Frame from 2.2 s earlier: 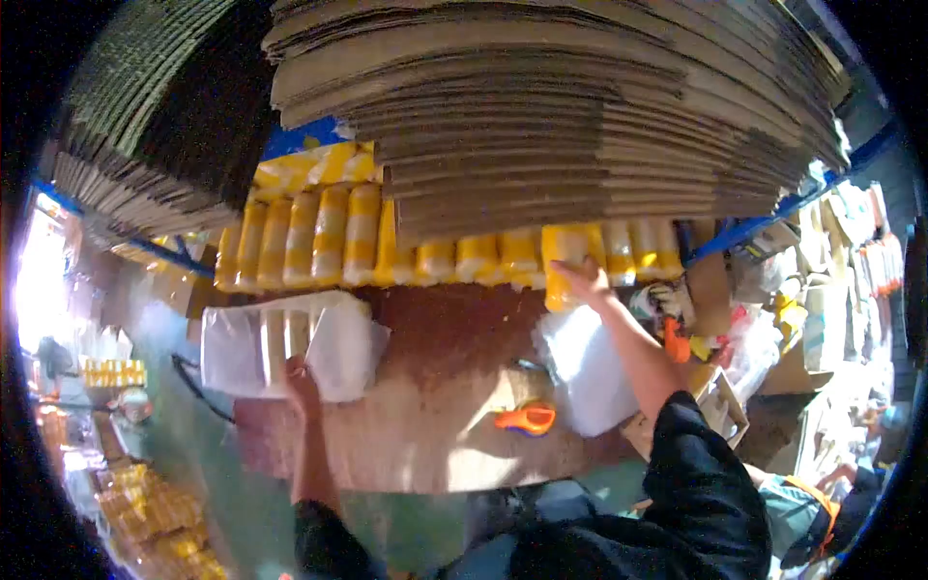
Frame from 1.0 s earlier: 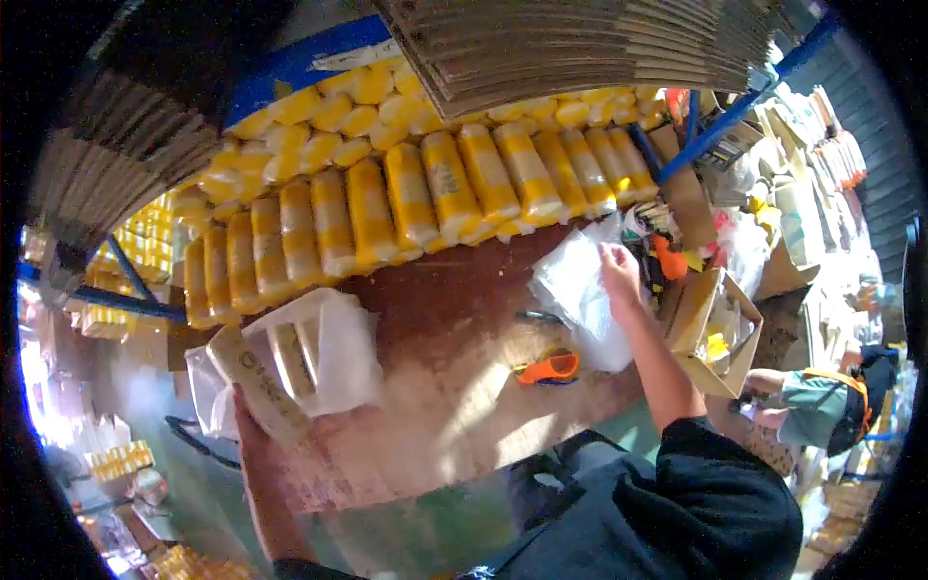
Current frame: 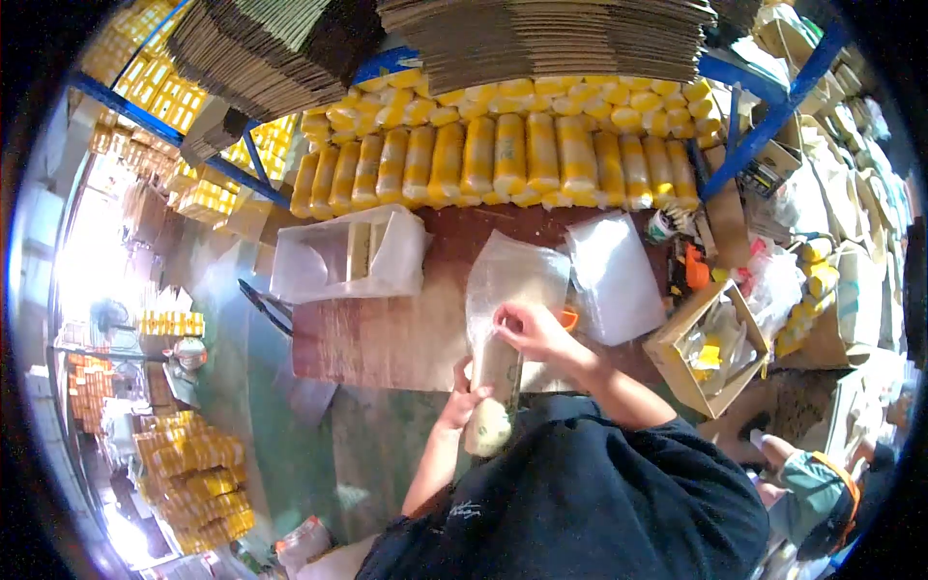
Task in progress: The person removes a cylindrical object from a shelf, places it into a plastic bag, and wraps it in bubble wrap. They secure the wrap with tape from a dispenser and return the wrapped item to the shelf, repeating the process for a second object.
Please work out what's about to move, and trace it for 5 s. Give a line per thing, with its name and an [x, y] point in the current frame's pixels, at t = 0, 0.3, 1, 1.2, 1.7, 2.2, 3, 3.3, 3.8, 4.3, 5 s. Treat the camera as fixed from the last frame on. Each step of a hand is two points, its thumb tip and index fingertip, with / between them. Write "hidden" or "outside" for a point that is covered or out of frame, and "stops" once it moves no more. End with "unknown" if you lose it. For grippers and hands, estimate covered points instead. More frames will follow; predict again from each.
beige printed cylinder: [493, 391] [510, 392] [488, 396] [491, 391] [479, 357] [497, 361] [496, 355] [496, 352] [491, 339] [472, 352] [463, 356]
clear bubble wrap bag: [515, 297] [517, 290] [484, 372] [490, 378] [478, 356] [499, 363] [499, 359] [498, 355] [493, 342] [474, 355] [464, 357]
orange and blue tape dispenser: [566, 319] [566, 319] [566, 319] [566, 319] [566, 319] [566, 319] [566, 319] [566, 319] [566, 319] [551, 317] [541, 337]
left hand: [488, 385]/[484, 357] [499, 379]/[505, 354] [465, 374]/[493, 374] [469, 376]/[494, 374] [491, 370]/[483, 365] [473, 369]/[472, 361] [474, 346]/[471, 340] [453, 323]/[444, 319] [498, 342]/[475, 340] [500, 347]/[464, 324] [490, 352]/[478, 323]
right hand: [497, 335]/[498, 329] [522, 356]/[530, 342] [513, 406]/[527, 400] [496, 382]/[508, 385] [514, 370]/[515, 370] [530, 370]/[526, 367] [488, 361]/[496, 344] [494, 356]/[501, 342] [504, 357]/[509, 352] [541, 327]/[551, 307] [537, 349]/[536, 330]

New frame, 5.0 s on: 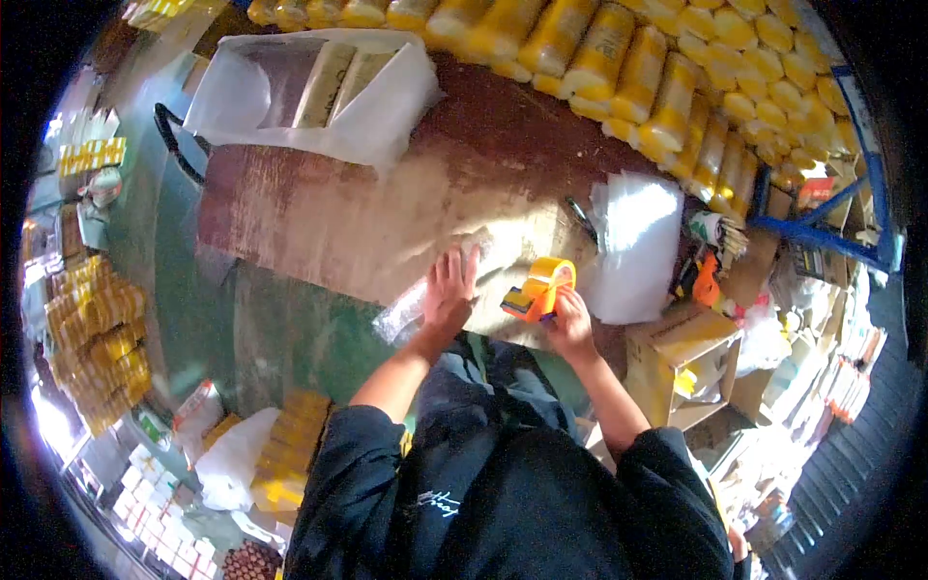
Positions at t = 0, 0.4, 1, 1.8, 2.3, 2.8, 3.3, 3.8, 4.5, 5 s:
beige printed cylinder: [438, 287] [435, 294] [421, 266] [425, 260] [427, 261] [426, 269] [429, 252] [447, 246] [475, 253] [469, 238]
clear bubble wrap bag: [438, 287] [435, 294] [421, 266] [425, 260] [427, 261] [426, 269] [429, 252] [447, 246] [475, 253] [469, 238]
orange and blue tape dispenser: [541, 290] [502, 280] [493, 273] [486, 261] [496, 266] [492, 264] [512, 276] [509, 254] [477, 282] [473, 273]
left hand: [473, 289]/[474, 247] [473, 289]/[467, 261] [466, 273]/[438, 223] [467, 274]/[434, 222] [459, 274]/[435, 227] [465, 271]/[436, 224] [459, 262]/[434, 211] [473, 244]/[444, 208] [464, 291]/[446, 274] [462, 283]/[430, 240]
right hand: [541, 315]/[551, 293] [501, 276]/[514, 296] [489, 264]/[498, 288] [485, 255]/[492, 278] [491, 261]/[499, 279] [491, 262]/[503, 274] [507, 271]/[526, 282] [510, 255]/[522, 259] [473, 272]/[493, 287] [473, 268]/[487, 287]

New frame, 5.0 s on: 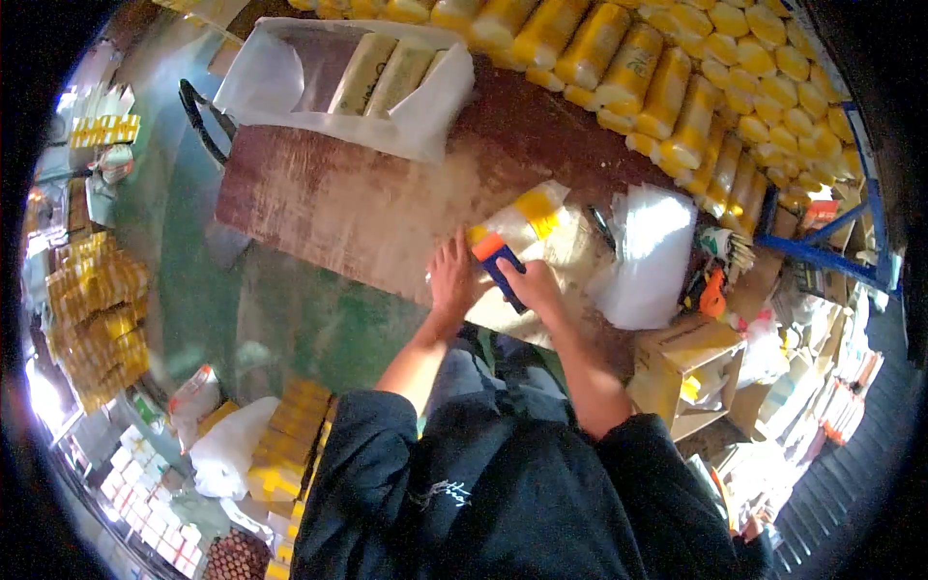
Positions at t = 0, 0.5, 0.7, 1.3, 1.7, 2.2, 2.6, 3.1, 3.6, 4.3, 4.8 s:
beige printed cylinder: [497, 236] [491, 226] [488, 222] [475, 211] [473, 214] [474, 224] [474, 222] [473, 256] [481, 274] [496, 277] [498, 281]
clear bubble wrap bag: [497, 236] [491, 226] [488, 222] [475, 211] [473, 214] [474, 224] [474, 222] [474, 263] [490, 283] [496, 277] [498, 281]
orange and blue tape dispenser: [502, 270] [507, 270] [494, 262] [493, 258] [481, 254] [495, 269] [512, 283] [567, 258] [583, 269] stops
left hand: [487, 280]/[460, 235] [471, 261]/[456, 229] [478, 257]/[453, 225] [467, 257]/[436, 220] [475, 265]/[436, 227] [475, 279]/[445, 240] [470, 272]/[442, 219] [461, 238]/[480, 245] [459, 250]/[495, 257] [476, 243]/[467, 240] [494, 311]/[485, 312]
right hand: [501, 265]/[512, 285] [502, 262]/[513, 285] [496, 255]/[507, 278] [491, 254]/[505, 271] [479, 252]/[502, 264] [491, 268]/[509, 282] [505, 279]/[518, 284] [554, 269]/[564, 263] [539, 344]/[521, 314] [532, 307]/[524, 294] [504, 267]/[514, 252]

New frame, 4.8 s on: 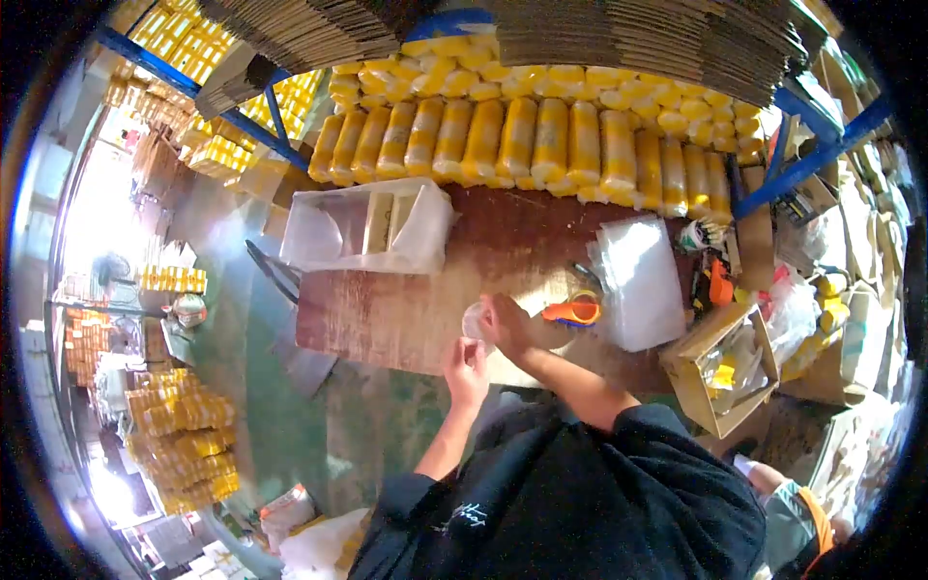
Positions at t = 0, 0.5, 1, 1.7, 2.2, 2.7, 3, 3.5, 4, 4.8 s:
beige printed cylinder: [478, 326] [479, 348] [473, 343] [475, 339] [474, 342] [473, 343] [481, 338] [457, 323] [469, 320] [438, 319]
clear bubble wrap bag: [478, 326] [479, 348] [473, 343] [475, 339] [474, 342] [473, 343] [481, 338] [457, 323] [469, 320] [438, 319]
orange and blue tape dispenser: [573, 310] [573, 310] [573, 310] [569, 306] [504, 354] [509, 345] [517, 348] [488, 332] [497, 329] [480, 332]
left hand: [480, 346]/[475, 348] [480, 340]/[482, 338] [472, 345]/[454, 338] [483, 346]/[466, 330] [489, 351]/[468, 326] [485, 357]/[461, 326] [489, 354]/[468, 323] [458, 314]/[450, 310] [470, 327]/[459, 309] [433, 300]/[430, 287]
right hand: [482, 317]/[485, 305] [484, 361]/[485, 336] [476, 338]/[491, 325] [561, 321]/[573, 307] [506, 359]/[514, 356] [507, 349]/[515, 349] [516, 351]/[523, 353] [491, 334]/[501, 344] [495, 324]/[508, 342] [482, 335]/[499, 342]

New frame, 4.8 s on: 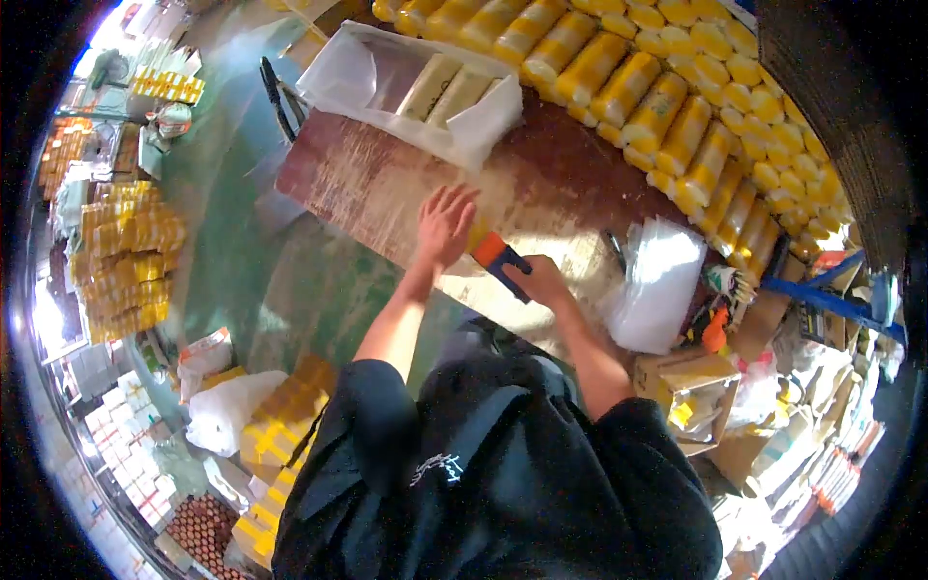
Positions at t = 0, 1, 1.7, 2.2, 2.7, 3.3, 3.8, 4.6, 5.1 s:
beige printed cylinder: [467, 232] [459, 226] [471, 250] [466, 244] [480, 257] [500, 264] [539, 286] [493, 274] [507, 284]
clear bubble wrap bag: [467, 232] [459, 226] [471, 250] [466, 244] [480, 257] [500, 264] [539, 286] [493, 274] [507, 284]
orange and blue tape dispenser: [502, 264] [517, 274] [516, 277] [511, 274] [492, 255] [550, 307] [563, 305] [520, 304] [541, 301]
left hand: [472, 209]/[473, 192] [483, 255]/[499, 231] [490, 283]/[494, 234] [470, 258]/[455, 213] [453, 243]/[455, 213] [489, 286]/[506, 246] [529, 307]/[544, 256] [489, 288]/[509, 240] [509, 276]/[505, 247]
right hand: [504, 269]/[515, 283] [520, 274]/[528, 288] [518, 277]/[531, 292] [514, 278]/[528, 293] [487, 252]/[513, 260] [548, 304]/[561, 315] [582, 309]/[572, 325] [529, 310]/[537, 320] [537, 296]/[548, 309]

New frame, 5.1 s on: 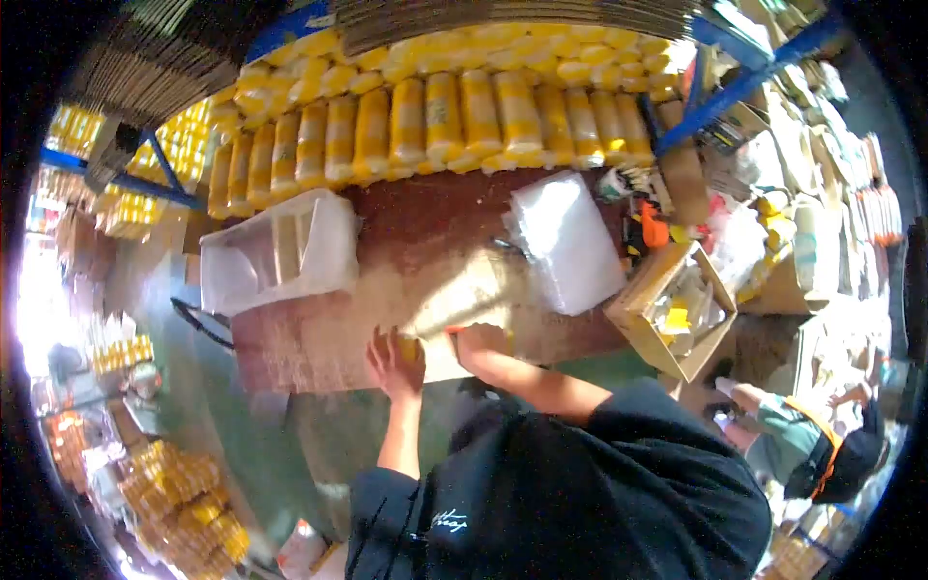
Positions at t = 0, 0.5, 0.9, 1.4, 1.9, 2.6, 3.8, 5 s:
beige printed cylinder: [413, 352] [406, 364] [524, 253] [564, 135] [559, 128] [552, 119] stops
clear bubble wrap bag: [413, 352] [406, 364] [524, 253] [564, 135] [559, 128] [552, 119] stops
orange and blue tape dispenser: [471, 338] [481, 307] stops
beige printed cylinder: [286, 246] [286, 246] [286, 246] [286, 246] [286, 255] [257, 305] [477, 412] [432, 378]
clear bubble wrap bag: [566, 242] [566, 242] [566, 242] [566, 242] [560, 244] [512, 201] [456, 283] [450, 374]
left hand: [416, 345]/[393, 328] [397, 369]/[368, 346] [398, 276]/[401, 262] [267, 272]/[265, 269] [293, 243]/[273, 242] [230, 310]/[253, 292] [471, 396]/[442, 354] [404, 379]/[432, 362]
right hand: [452, 341]/[472, 342] [473, 328]/[479, 311] [538, 279]/[531, 262] [570, 126]/[576, 131] [554, 188]/[553, 191] [474, 180]/[480, 184] [482, 377]/[494, 375] [491, 396]/[474, 361]

